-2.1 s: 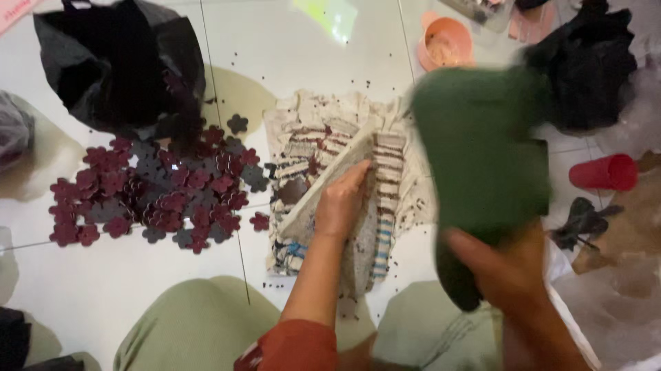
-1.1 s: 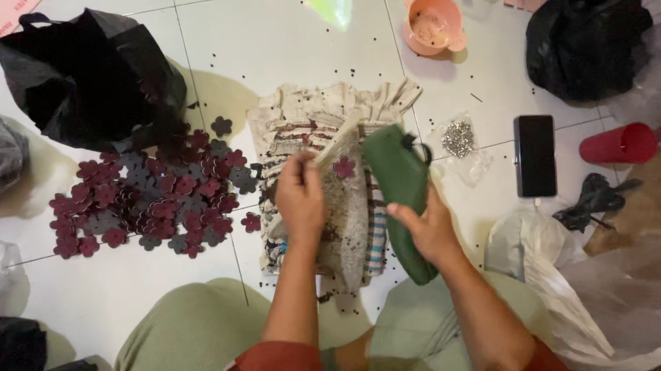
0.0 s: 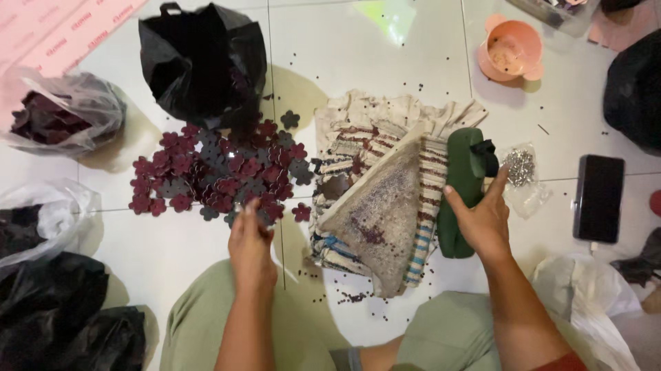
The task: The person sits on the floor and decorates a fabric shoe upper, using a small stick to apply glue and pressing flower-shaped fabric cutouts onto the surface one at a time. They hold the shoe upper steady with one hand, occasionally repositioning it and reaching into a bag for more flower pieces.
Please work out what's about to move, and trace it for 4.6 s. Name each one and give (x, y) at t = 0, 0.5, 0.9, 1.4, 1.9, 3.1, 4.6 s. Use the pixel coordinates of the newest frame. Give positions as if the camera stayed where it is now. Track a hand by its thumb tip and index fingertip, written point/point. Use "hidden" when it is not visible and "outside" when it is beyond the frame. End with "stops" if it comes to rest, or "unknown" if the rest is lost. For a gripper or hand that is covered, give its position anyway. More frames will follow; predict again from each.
green shoe last: (462, 191) (450, 199) stops
thin metal punch stick: (240, 207) (216, 174) (173, 167) (174, 167) (173, 166) (174, 168) (255, 192)
black plastic bag of flower cutouts: (203, 67) (203, 67) (198, 58) (200, 54) (202, 53) (188, 61) (190, 77)
left hand: (249, 207)/(259, 200) (219, 172)/(235, 164) (172, 160)/(191, 151) (170, 161)/(186, 151) (170, 162)/(187, 152) (170, 159)/(187, 150) (267, 187)/(277, 201)
right hand: (446, 191)/(510, 168) (285, 167)/(280, 136) (106, 66)/(93, 47) (51, 36)/(86, 7) (47, 40)/(70, 21) (93, 40)/(91, 9) outside/(496, 359)

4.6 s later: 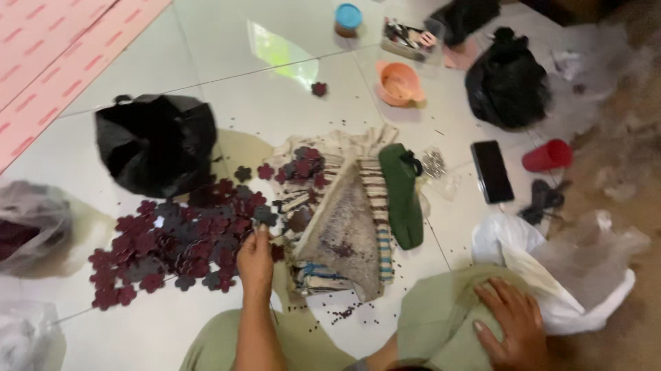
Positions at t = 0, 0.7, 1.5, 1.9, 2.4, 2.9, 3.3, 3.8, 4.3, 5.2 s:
thin metal punch stick: (255, 231) (269, 244) (284, 279) (240, 280) (211, 270) (212, 272) (217, 274) (227, 273) (229, 257) (240, 221)
left hand: (265, 223)/(274, 234) (277, 235)/(282, 231) (295, 275)/(294, 278) (246, 270)/(257, 262) (213, 257)/(222, 245) (215, 259)/(224, 247) (219, 260)/(229, 249) (229, 258)/(238, 248) (233, 247)/(244, 240) (240, 218)/(249, 214)
right hand: (478, 323)/(481, 288) (513, 324)/(511, 292) (491, 334)/(487, 303) (432, 364)/(427, 350) (311, 363)/(290, 346) outside (377, 355)/(376, 351) (336, 344)/(316, 327) (338, 347)/(328, 335) (298, 102)/(295, 93)

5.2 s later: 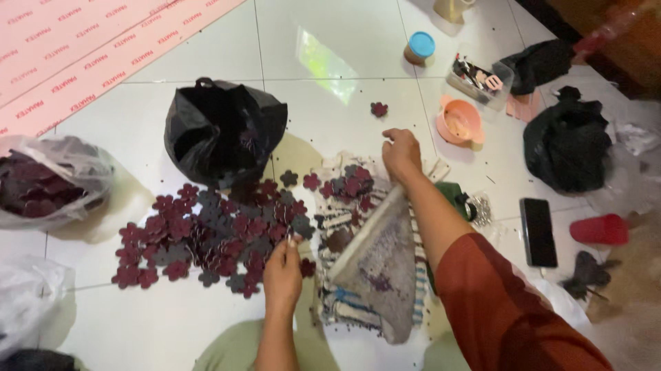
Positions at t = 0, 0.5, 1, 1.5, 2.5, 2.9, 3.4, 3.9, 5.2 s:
green shoe last: (451, 201) (451, 201) (451, 201) (451, 201) (451, 201) (451, 201) (451, 201) (451, 201) (471, 229)
thin metal punch stick: (288, 242) (296, 222) (301, 235) (307, 247) (308, 250) (305, 247) (307, 248) (303, 249) (394, 217)
maroon flower cutout: (379, 108) (379, 105) (369, 185) hidden hidden hidden hidden hidden hidden
maroon flower cutout: hidden hidden hidden hidden hidden hidden hidden (397, 203) (403, 233)
left hand: (291, 239)/(298, 235) (299, 222)/(306, 220) (310, 231)/(313, 229) (318, 243)/(316, 238) (321, 246)/(318, 240) (318, 243)/(316, 238) (319, 246)/(317, 239) (312, 240)/(314, 237) (407, 218)/(398, 204)
right hand: (380, 133)/(378, 121) (362, 88)/(374, 77) (371, 177)/(364, 169) (376, 200)/(378, 191) (361, 204)/(362, 193) (351, 199)/(357, 185) (367, 194)/(356, 188) (404, 199)/(394, 182) (449, 253)/(483, 228)

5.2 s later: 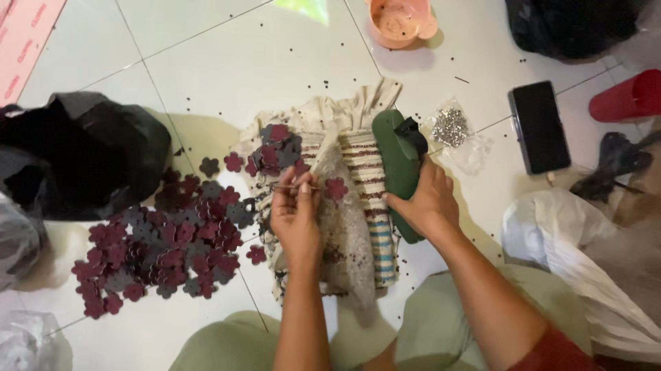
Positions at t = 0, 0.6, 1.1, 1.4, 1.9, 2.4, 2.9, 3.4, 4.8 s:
green shoe last: (399, 168) (402, 142) (414, 147) (427, 160) (493, 171) (520, 159) (479, 167) (369, 266) outside
thin metal punch stick: (288, 187) (307, 176) (323, 182) (332, 187) (339, 183) (350, 179) (343, 181) (334, 186) hidden
left hand: (304, 183)/(292, 167) (321, 178)/(312, 161) (333, 185)/(329, 168) (338, 189)/(334, 171) (346, 186)/(341, 170) (357, 182)/(352, 168) (351, 184)/(347, 176) (335, 199)/(331, 178) (328, 204)/(324, 179)
right hand: (389, 200)/(429, 155) (388, 191)/(427, 150) (388, 200)/(429, 153) (397, 190)/(430, 155) (440, 153)/(407, 164) (440, 161)/(410, 172) (407, 193)/(435, 150) (397, 235)/(436, 154) (396, 285)/(440, 225)

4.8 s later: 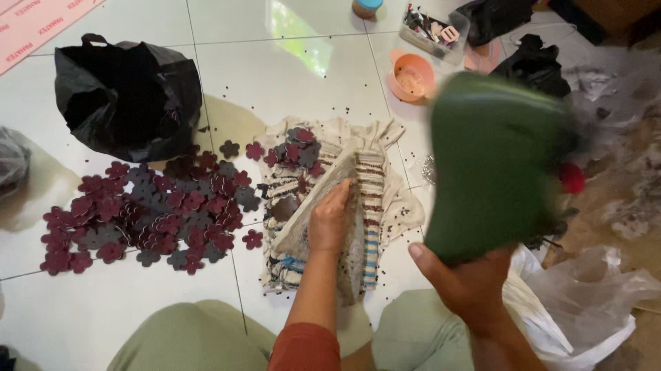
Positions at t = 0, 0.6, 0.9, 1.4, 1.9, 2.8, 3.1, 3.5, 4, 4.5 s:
green shoe last: (491, 170) (389, 218) (383, 222) (421, 202) (412, 199) (411, 202) (409, 202) (408, 201) (421, 192) (387, 205)
thin metal punch stick: hidden (346, 185) (332, 182) (350, 185) (350, 185) (341, 184) (340, 183) (345, 183) (363, 187) hidden
left hand: (345, 196)/(349, 174) (350, 190)/(346, 175) (337, 185)/(336, 172) (349, 192)/(346, 181) (347, 191)/(344, 185) (352, 183)/(349, 182) (351, 184)/(348, 183) (354, 187)/(355, 182) (366, 190)/(364, 188) (353, 200)/(355, 191)
right hand: (413, 248)/(449, 210) (387, 263)/(417, 207) (385, 272)/(406, 215) (407, 234)/(440, 196) (403, 232)/(433, 191) (400, 235)/(432, 191) (398, 235)/(430, 191) (397, 235)/(430, 191) (414, 233)/(441, 189) (394, 256)/(416, 195)

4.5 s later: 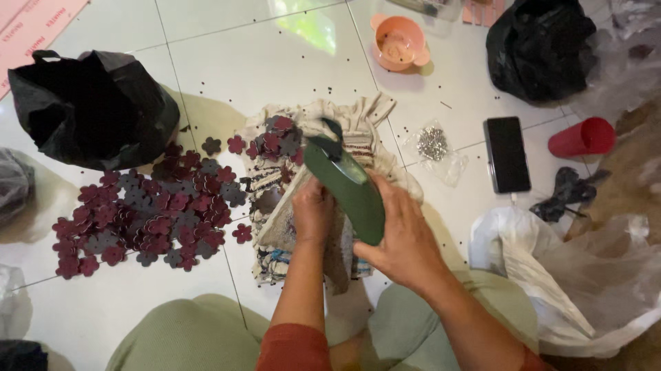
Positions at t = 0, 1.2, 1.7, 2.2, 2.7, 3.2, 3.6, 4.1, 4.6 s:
green shoe last: (349, 189) (370, 199) (401, 171) (400, 169) stops
thin metal punch stick: hidden (276, 175) (324, 177) (225, 167) (230, 142) (276, 159) (309, 172) (303, 170) (304, 170)
maroon flower cutout: (236, 144) (236, 144) (236, 144) (236, 144) (239, 142) (272, 151) (328, 181) stops
left hand: (329, 184)/(330, 175) (281, 174)/(280, 163) (326, 178)/(322, 173) (225, 167)/(228, 165) (248, 142)/(226, 131) (282, 158)/(281, 151) (316, 174)/(307, 169) (297, 169)/(295, 163) (307, 170)/(304, 165)
right hand: (362, 242)/(379, 174) (379, 249)/(397, 187) (392, 203)/(417, 162) (390, 199)/(414, 162) (385, 193)/(411, 156) (388, 197)/(415, 158) stops

